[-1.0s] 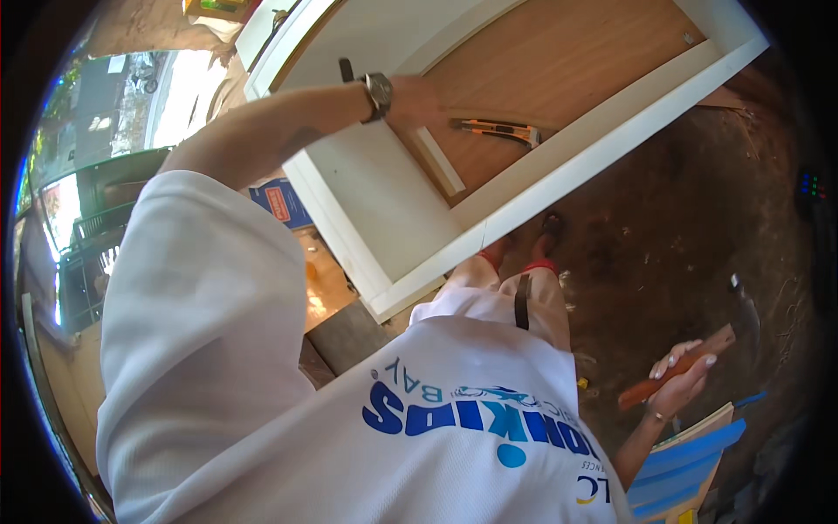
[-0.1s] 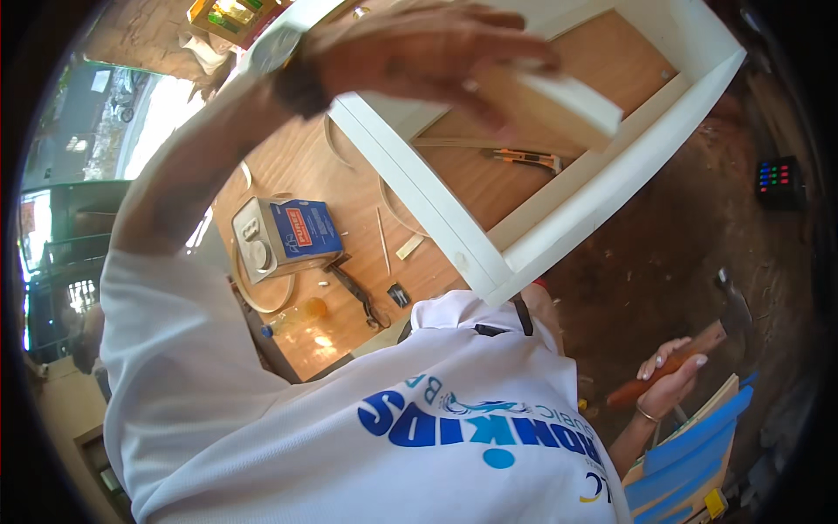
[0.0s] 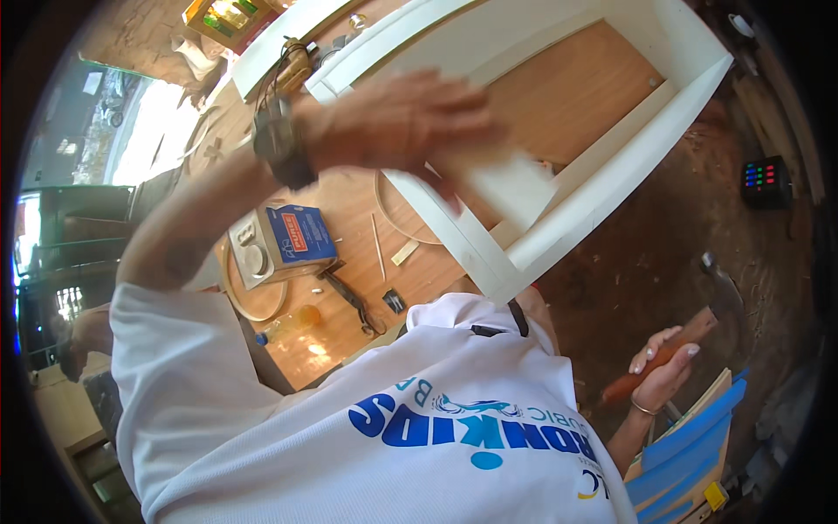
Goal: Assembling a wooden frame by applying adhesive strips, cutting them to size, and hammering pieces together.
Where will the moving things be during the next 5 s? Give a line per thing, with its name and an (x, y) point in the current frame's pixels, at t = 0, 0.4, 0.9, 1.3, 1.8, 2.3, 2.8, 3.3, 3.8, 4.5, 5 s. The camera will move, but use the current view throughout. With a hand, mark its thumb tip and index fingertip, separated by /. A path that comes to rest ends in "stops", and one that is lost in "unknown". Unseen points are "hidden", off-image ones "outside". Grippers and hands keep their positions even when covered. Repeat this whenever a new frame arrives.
claw hammer with wooden handle: (698, 327) (701, 325) (619, 307) (618, 282) (596, 282) (570, 263) (597, 264) (622, 209) (615, 162) (525, 171) (504, 174)
small white laminated wood block: (498, 181) (491, 208) (490, 209) (479, 193) (483, 191) (504, 213) (505, 175) (481, 144) (328, 221) stops
left hand: (452, 198)/(500, 121) (472, 228)/(489, 168) (464, 222)/(484, 172) (448, 202)/(483, 152) (438, 181)/(476, 146) (460, 207)/(495, 162) (441, 188)/(465, 123) (443, 208)/(424, 132) (522, 294)/(511, 250) (528, 291)/(522, 268) (529, 296)/(519, 273)
right hand: (702, 353)/(665, 339) (698, 364)/(655, 358) (613, 352)/(617, 336) (599, 332)/(608, 323) (570, 328)/(585, 325) (544, 314)/(570, 308) (575, 318)/(590, 310) (618, 281)/(621, 265) (636, 222)/(631, 221) (555, 225)/(568, 205) (577, 212)/(566, 207)

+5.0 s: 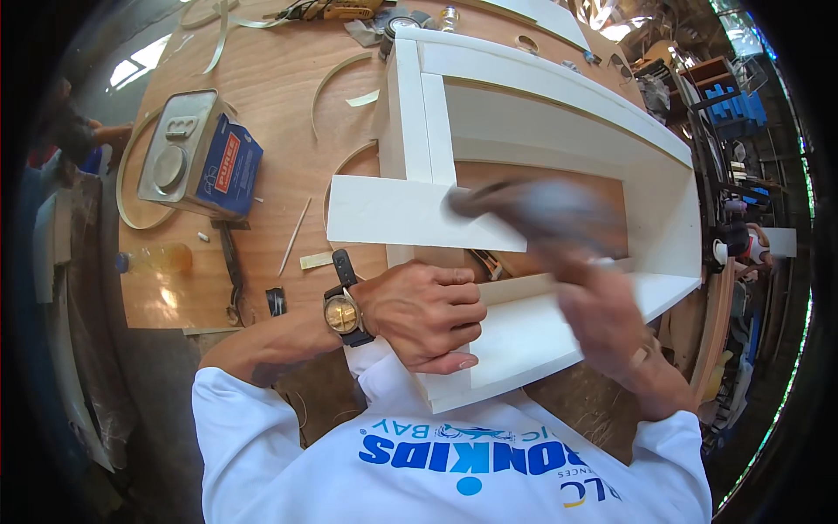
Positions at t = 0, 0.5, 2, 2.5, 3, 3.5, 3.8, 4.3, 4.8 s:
claw hammer with wooden handle: (553, 233) (606, 174) (517, 268) (549, 230) (516, 192) (522, 220) (530, 245) (544, 188) (521, 166)
left hand: (467, 352)/(456, 329) (470, 350)/(453, 328) (472, 165)/(445, 177) (464, 108)/(437, 134) (462, 106)/(431, 137) (463, 108)/(426, 137) (465, 107)/(429, 133) (462, 94)/(434, 119) (462, 83)/(430, 117)
right hand: (605, 287)/(582, 283) (593, 244)/(572, 245) (521, 332)/(538, 303) (552, 281)/(561, 241) (531, 245)/(538, 201) (533, 259)/(536, 222) (543, 283)/(545, 248) (557, 233)/(557, 194) (529, 206)/(532, 180)

